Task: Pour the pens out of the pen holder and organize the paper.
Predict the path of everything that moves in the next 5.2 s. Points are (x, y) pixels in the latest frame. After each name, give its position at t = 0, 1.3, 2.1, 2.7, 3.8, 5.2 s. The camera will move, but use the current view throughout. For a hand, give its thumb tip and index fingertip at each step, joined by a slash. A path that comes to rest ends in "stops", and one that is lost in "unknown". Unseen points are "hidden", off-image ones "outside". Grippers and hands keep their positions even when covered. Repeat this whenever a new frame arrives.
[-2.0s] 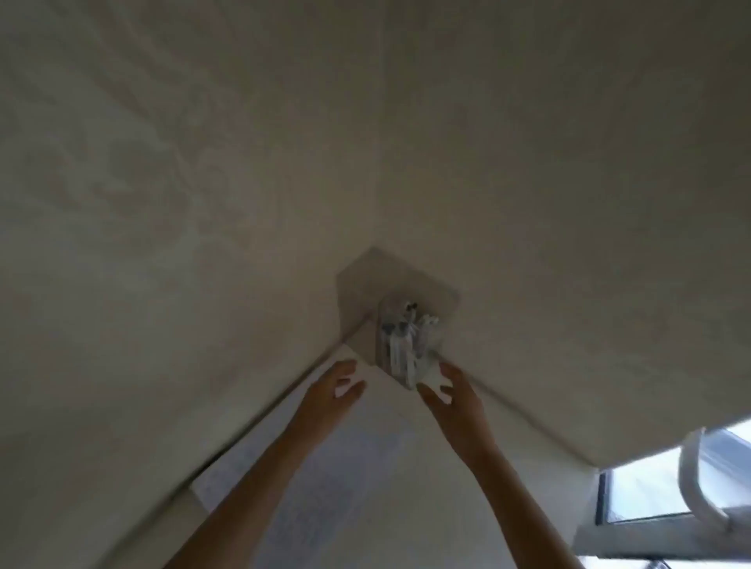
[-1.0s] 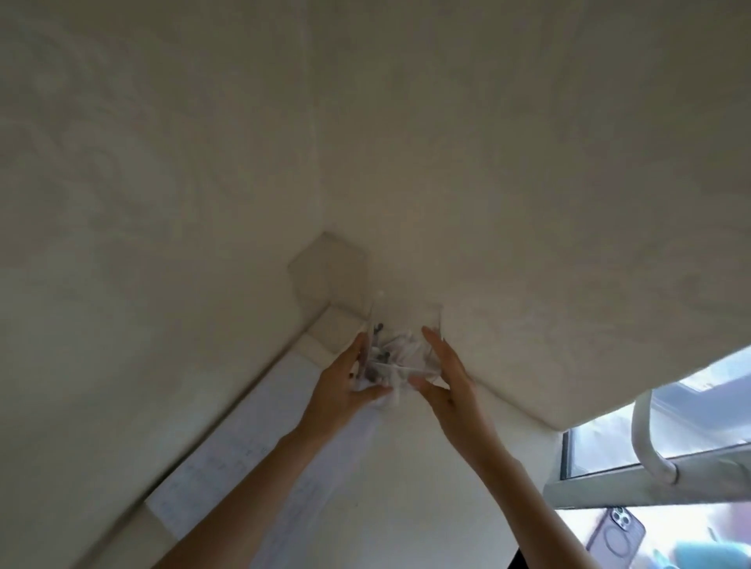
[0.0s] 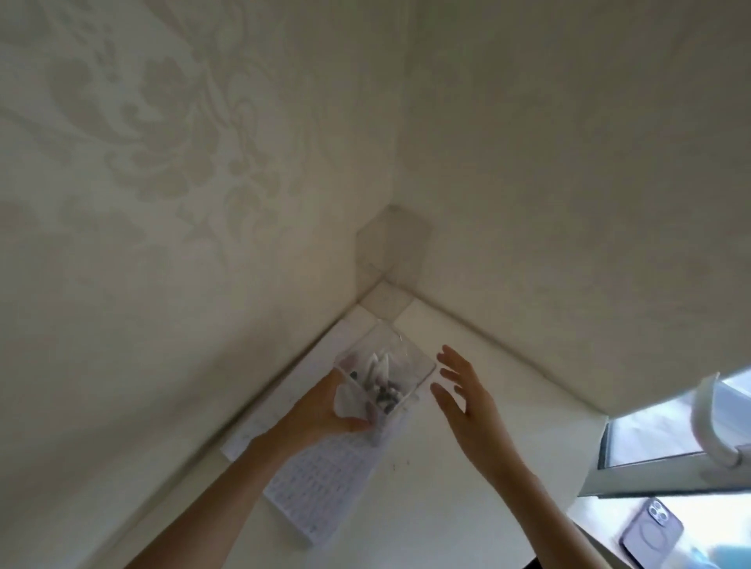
clear plastic pen holder: (383, 378) (434, 345) (425, 344) (385, 315) (385, 323) (365, 295)
bunch of pens: (380, 385) (423, 350) (439, 362) (445, 372) (457, 363) (457, 363)
stack of written paper: (319, 458) (319, 458) (319, 458) (319, 458) (319, 458) (298, 463)
left hand: (378, 422)/(364, 362) (434, 371)/(458, 312) (410, 366)/(432, 301) (390, 345)/(407, 273) (356, 376)/(324, 356) (248, 485)/(253, 492)
right hand: (428, 388)/(442, 344) (515, 382)/(537, 360) (486, 373)/(508, 353) (468, 349)/(483, 329) (376, 351)/(426, 293) (347, 465)/(346, 426)

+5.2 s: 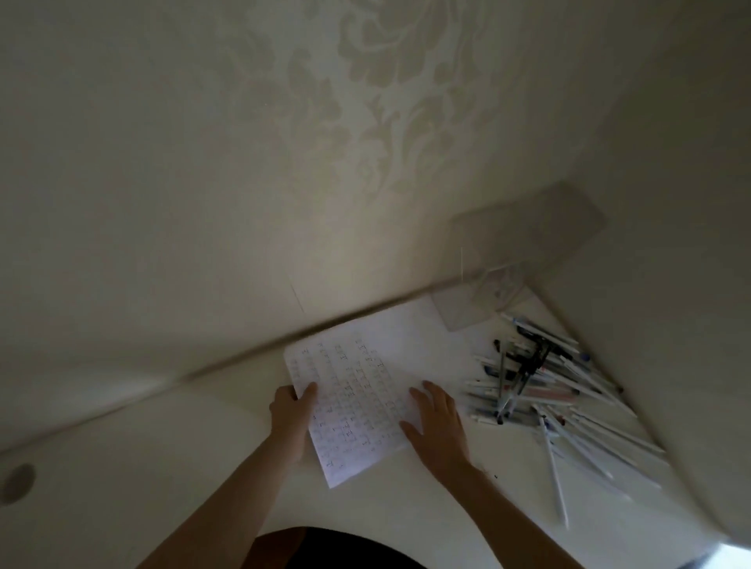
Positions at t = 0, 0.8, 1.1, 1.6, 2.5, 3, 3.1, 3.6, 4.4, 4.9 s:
stack of written paper: (373, 385) (362, 393) (385, 387) (379, 393) (327, 421) (338, 407) (343, 395) (364, 294) (372, 419) (376, 414)
left hand: (316, 383)/(317, 391) (287, 419)/(288, 414) (330, 398)/(327, 391) (333, 410)/(329, 401) (267, 415)/(267, 389) (248, 364)/(217, 342) (243, 371)/(202, 360) (301, 320)/(302, 295) (321, 397)/(309, 377) (336, 386)/(307, 349)
right hand: (402, 414)/(414, 380) (425, 391)/(440, 366) (442, 393)/(455, 369) (438, 376)/(438, 336) (315, 361)/(320, 318) (358, 341)/(370, 350) (380, 332)/(385, 339) (428, 298)/(428, 282) (422, 401)/(425, 396) (421, 390)/(450, 360)

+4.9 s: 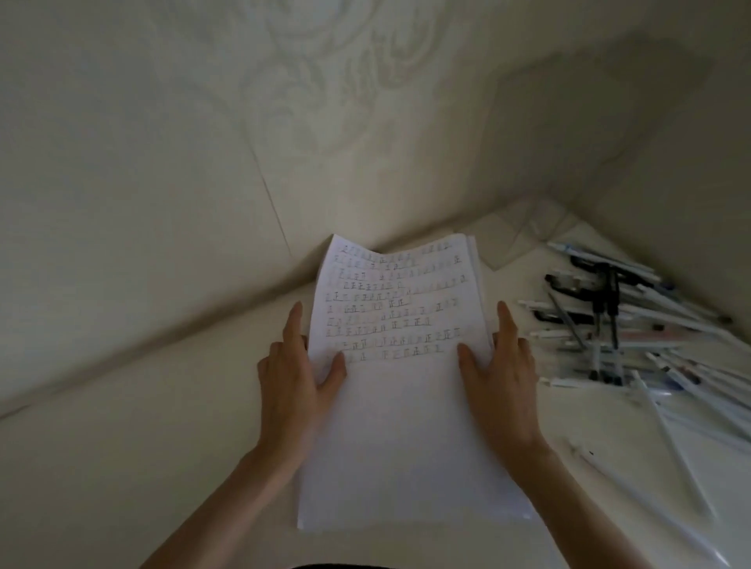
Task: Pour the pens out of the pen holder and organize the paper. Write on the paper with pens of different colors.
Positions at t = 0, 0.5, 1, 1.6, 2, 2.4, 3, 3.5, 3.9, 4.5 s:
stack of written paper: (405, 381) (415, 409) (414, 444) stops
white pen with black marking: (648, 502) (648, 502) (592, 446) (476, 414) (461, 394) (406, 359) (405, 356) (403, 355) (401, 354) (343, 392)
left hand: (342, 352)/(296, 303) (362, 392)/(350, 320) (386, 465)/(367, 356) (350, 471)/(340, 348) (330, 478)/(342, 368) (333, 489)/(357, 409) (335, 487)/(356, 414) (337, 479)/(353, 417) (334, 480)/(353, 417) (327, 474)/(339, 407)
right hand: (463, 345)/(497, 299) (482, 349)/(509, 308) (587, 438)/(595, 434) (402, 385)/(434, 399) (455, 351)/(420, 337) (362, 360)/(378, 373) (367, 366)/(382, 379) (363, 370)/(381, 383) (361, 364)/(384, 386) (346, 365)/(334, 352)

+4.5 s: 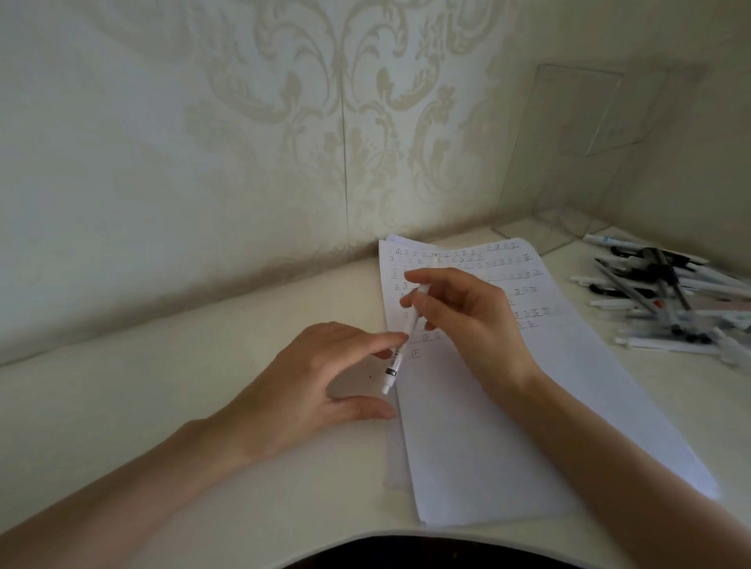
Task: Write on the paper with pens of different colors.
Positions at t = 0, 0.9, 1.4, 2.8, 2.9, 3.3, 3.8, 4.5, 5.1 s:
white pen with black marking: (406, 338) (320, 281) (301, 316) stops
white pen with blue marking: (669, 345) (669, 345) (629, 338) (520, 325) (522, 318) (491, 284) (492, 304) (494, 304) (505, 308)
left hand: (399, 410)/(410, 333) (349, 344)/(351, 325) (493, 396)/(439, 297) (434, 402)/(408, 308) (437, 397)/(413, 318) (438, 459)/(449, 365) (423, 421)/(438, 389) stops
right hand: (413, 298)/(403, 278) (432, 297)/(413, 275) (631, 342)/(622, 328) (525, 335)/(512, 312) (539, 329)/(529, 310) (462, 250)/(449, 292) (438, 323)/(464, 333) (443, 325)/(469, 330) (428, 292)/(450, 315)

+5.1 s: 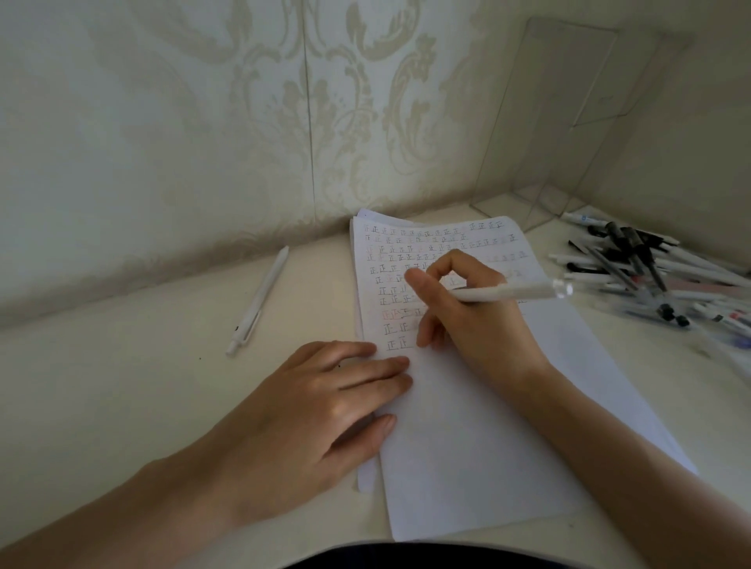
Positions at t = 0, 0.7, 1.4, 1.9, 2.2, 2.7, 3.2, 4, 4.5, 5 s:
white pen with blue marking: (493, 292) (394, 356) (353, 312) stops
translucent pen with blue end: (709, 331) (709, 331) (709, 331) (605, 292) (448, 312) (500, 295) (458, 336) (469, 315) (450, 355) (458, 339)
translucent pen cap: hidden hidden hidden hidden hidden hidden (525, 318) (538, 302) (521, 328) (531, 328)
left hand: (394, 415)/(411, 378) (398, 428)/(401, 375) (424, 410)/(434, 348) (419, 406)/(423, 356) (394, 368)/(382, 337) (401, 366)/(380, 325) (401, 360)/(396, 337) (392, 351)/(368, 295) (404, 370)/(382, 379) (401, 350)/(391, 325)
right hand: (404, 274)/(428, 299) (401, 300)/(382, 277) (578, 262)/(543, 256) (581, 289)/(575, 283) (429, 326)/(420, 293) (475, 280)/(481, 288) (448, 331)/(435, 336) (454, 316)/(449, 313) (434, 333)/(435, 355) (455, 318)/(447, 329)

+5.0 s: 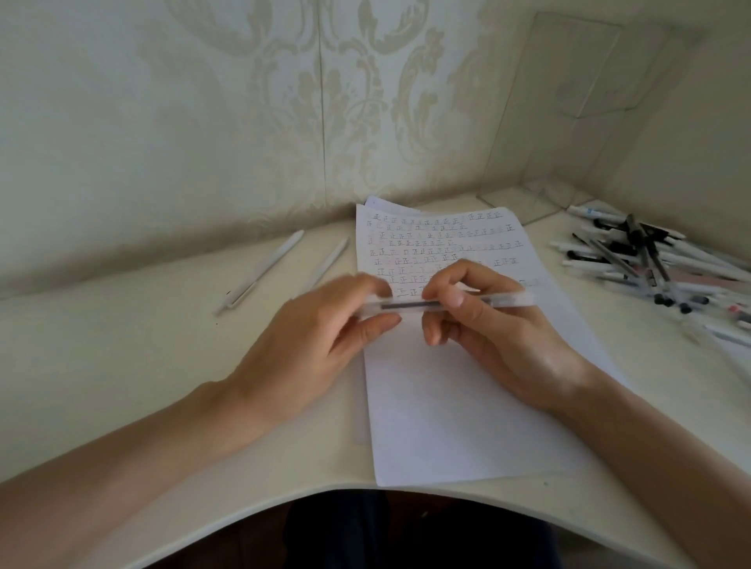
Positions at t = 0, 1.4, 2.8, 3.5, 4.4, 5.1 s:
translucent pen with blue end: (444, 304) (444, 301) (467, 274) (466, 273) (480, 271) (475, 273)
translucent pen cap: (514, 299) (383, 318) hidden hidden (336, 294) (356, 304)
left hand: (395, 317)/(388, 297) (397, 326)/(378, 337) (410, 349)/(382, 294) (411, 346)/(383, 295) (355, 303)/(344, 254) (382, 315)/(365, 279)
right hand: (443, 288)/(437, 299) (424, 292)/(406, 303) (403, 283)/(430, 302) (410, 291)/(437, 299) (407, 254)/(437, 283) (429, 249)/(434, 287)

